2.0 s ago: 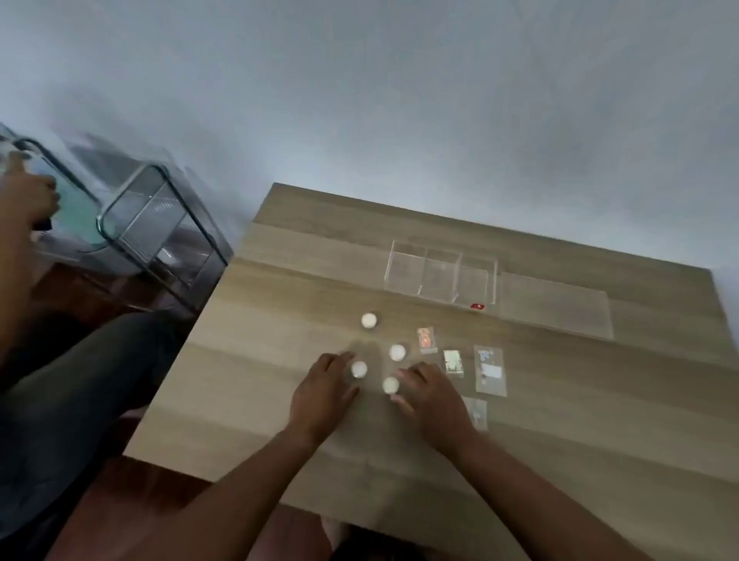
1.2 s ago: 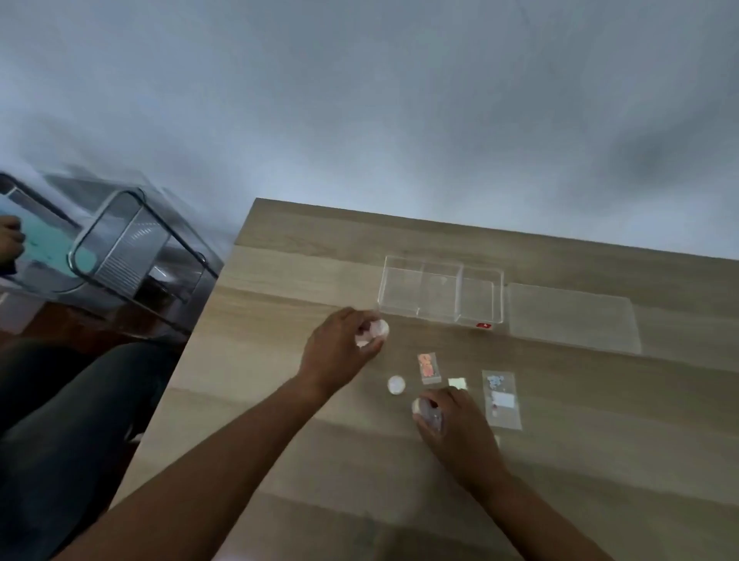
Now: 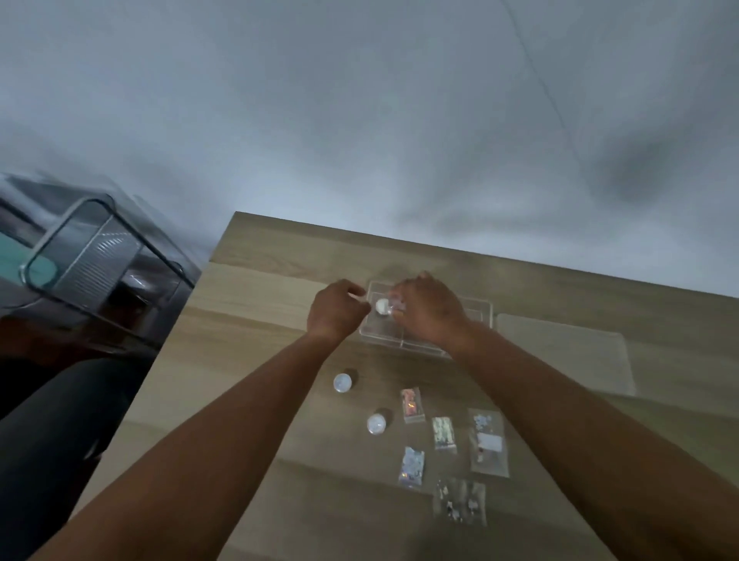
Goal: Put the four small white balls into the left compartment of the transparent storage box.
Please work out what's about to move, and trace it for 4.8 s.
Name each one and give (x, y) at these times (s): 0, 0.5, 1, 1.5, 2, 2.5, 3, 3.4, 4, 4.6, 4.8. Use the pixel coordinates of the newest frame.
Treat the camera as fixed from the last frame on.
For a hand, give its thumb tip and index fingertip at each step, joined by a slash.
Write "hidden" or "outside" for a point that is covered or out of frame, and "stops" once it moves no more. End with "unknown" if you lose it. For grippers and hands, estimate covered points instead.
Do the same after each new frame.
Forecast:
small round cream-white jar: (385, 307) (382, 305) (397, 316) stops
small round cream-white jar: (343, 383) (343, 383) (343, 383) (340, 394) (369, 320) (382, 324) (374, 323) stops
small round white jar: (376, 423) (376, 423) (376, 423) (376, 426) (403, 426) (435, 412) (395, 318) (388, 328) (393, 336) stops
left hand: (365, 305)/(364, 294) (361, 309)/(366, 299) (341, 376)/(351, 361) (345, 394)/(349, 380) (375, 323)/(376, 306) (383, 321)/(384, 307) (364, 312)/(361, 309) (363, 317)/(364, 314) (362, 314)/(359, 307) (429, 472)/(416, 439) (411, 470)/(398, 435)
right hand: (392, 306)/(393, 301) (400, 311)/(402, 307) (399, 376)/(391, 371) (374, 437)/(373, 404) (397, 428)/(403, 414) (432, 425)/(437, 409) (391, 320)/(388, 307) (388, 324)/(388, 318) (411, 323)/(406, 320) (446, 434)/(453, 427) (443, 433)/(452, 422)

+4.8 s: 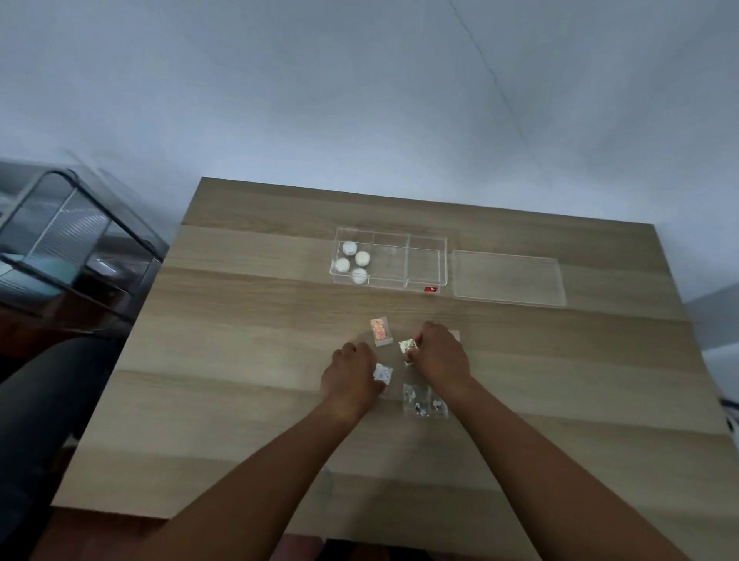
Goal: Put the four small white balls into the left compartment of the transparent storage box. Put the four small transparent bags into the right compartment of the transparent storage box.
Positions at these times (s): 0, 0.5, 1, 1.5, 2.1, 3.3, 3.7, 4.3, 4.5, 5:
small bag of orange pieces: (381, 331) (381, 331) (381, 331) (379, 329) (396, 326) (390, 270) hidden hidden hidden hidden
small bag of pale green pieces: (408, 348) (407, 353) (385, 340) (379, 335) (392, 327) (392, 265) (392, 265) hidden hidden hidden
small bag of silvery blue pieces: (382, 374) (345, 372) (334, 352) (328, 347) (320, 339) (347, 290) (386, 258) (392, 266) stops
left hand: (382, 383)/(369, 358) (338, 375)/(334, 358) (338, 363)/(335, 347) (334, 352)/(327, 343) (315, 335)/(323, 329) (339, 286)/(338, 284) (375, 251)/(378, 257) (389, 244)/(392, 241) (395, 260)/(394, 264) (426, 404)/(412, 372)
right hand: (408, 351)/(416, 342) (411, 350)/(411, 342) (380, 332)/(385, 321) (383, 332)/(383, 327) (405, 322)/(397, 317) (412, 228)/(402, 228) (447, 259)/(450, 243) (444, 258)/(446, 242) (449, 263)/(450, 258) (444, 354)/(467, 371)

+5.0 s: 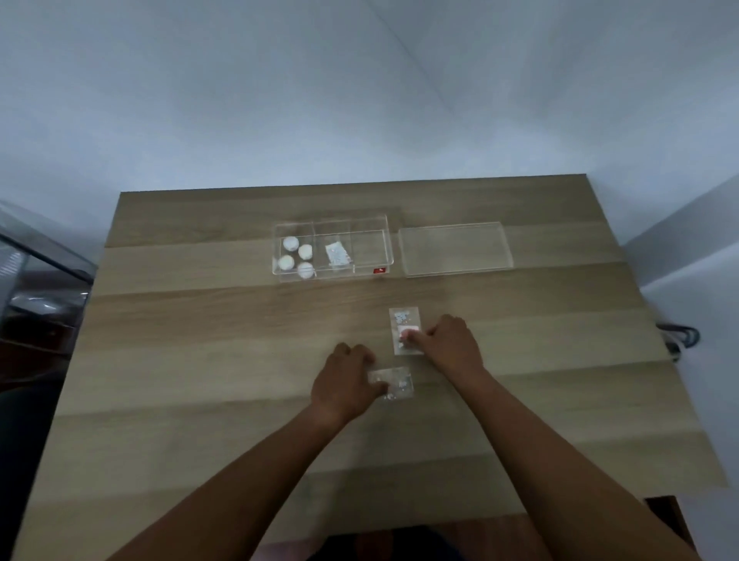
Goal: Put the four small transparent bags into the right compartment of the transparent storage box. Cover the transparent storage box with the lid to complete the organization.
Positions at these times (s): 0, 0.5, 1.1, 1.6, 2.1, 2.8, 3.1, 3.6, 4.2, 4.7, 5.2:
clear bag with white label: (405, 331) (406, 337) (424, 316) (436, 308) (446, 295) (369, 236) (362, 245) (369, 246) stops
clear bag of metallic pieces: (393, 383) (385, 387) (366, 336) (365, 232) (378, 244) hidden hidden hidden hidden hidden hidden
transparent box lid: (455, 249) (455, 249) (455, 249) (455, 249) (455, 249) (455, 249) (455, 249) (455, 249) (455, 247) (454, 218) (332, 234)
left hand: (390, 387)/(373, 358) (372, 387)/(362, 367) (352, 343)/(356, 346) (360, 241)/(356, 240) (370, 239)/(365, 248) (273, 252)/(266, 235) (271, 259)/(269, 242) (334, 232)/(338, 214) (441, 273)/(412, 237) (414, 231)/(393, 200) (285, 246)/(263, 225)
right hand: (401, 335)/(427, 347) (403, 349)/(428, 332) (442, 332)/(430, 335) (450, 323)/(447, 318) (458, 310)/(456, 304) (387, 234)/(384, 241) (375, 243)/(371, 239) (448, 222)/(444, 223) (491, 264)/(512, 243) (499, 234)/(506, 231) (378, 242)/(391, 227)

